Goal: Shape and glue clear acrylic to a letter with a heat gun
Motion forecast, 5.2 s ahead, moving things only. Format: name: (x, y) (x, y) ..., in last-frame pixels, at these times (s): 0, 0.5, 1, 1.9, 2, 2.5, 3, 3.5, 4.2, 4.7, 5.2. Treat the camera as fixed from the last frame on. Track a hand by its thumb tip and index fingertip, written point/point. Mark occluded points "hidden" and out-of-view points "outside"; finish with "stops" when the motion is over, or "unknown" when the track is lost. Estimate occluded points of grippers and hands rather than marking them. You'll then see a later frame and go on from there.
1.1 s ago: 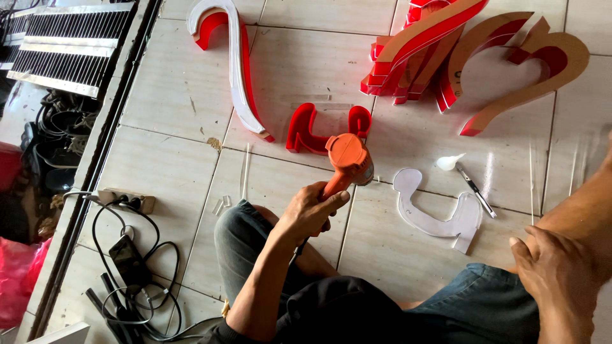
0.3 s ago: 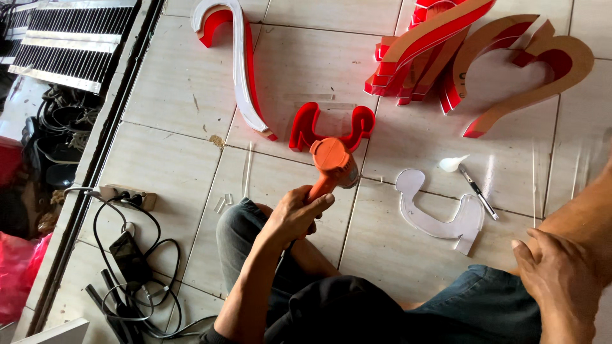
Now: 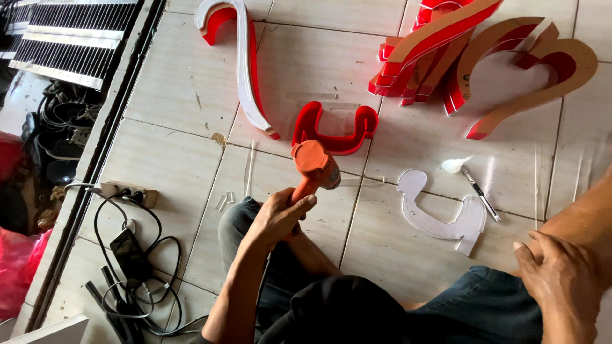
orange heat gun: (314, 169) (305, 169) (329, 167) (365, 162) (359, 162) (317, 169) (314, 169) (345, 165) (320, 168) (305, 171) (306, 171)
left hand: (313, 196)/(302, 211) (305, 195)/(297, 210) (328, 195)/(316, 209) (362, 191)/(350, 202) (356, 191)/(343, 203) (316, 198)/(305, 212) (313, 197)/(304, 211) (342, 194)/(329, 207) (318, 195)/(307, 210) (303, 197)/(293, 213) (303, 195)/(294, 214)

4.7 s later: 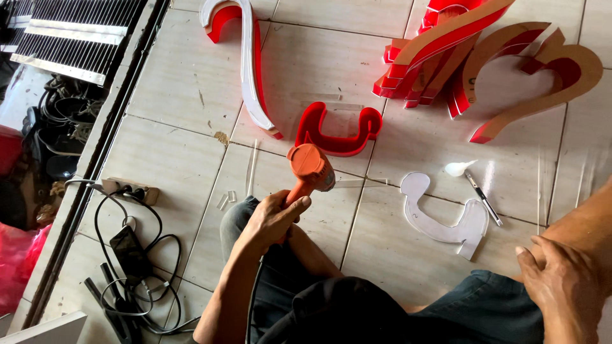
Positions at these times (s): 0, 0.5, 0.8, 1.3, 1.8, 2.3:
orange heat gun: (310, 171) (311, 171) (324, 170) (353, 190) (321, 185) (214, 147)
left hand: (308, 198)/(298, 214) (308, 195)/(298, 214) (314, 184)/(306, 214) (344, 213)/(345, 224) (312, 215)/(305, 189) (228, 175)/(204, 162)
right hand: (524, 252)/(533, 241) (524, 252)/(533, 241) (524, 252)/(532, 241) (526, 249)/(536, 239) (526, 253)/(537, 243) (392, 195)/(385, 182)

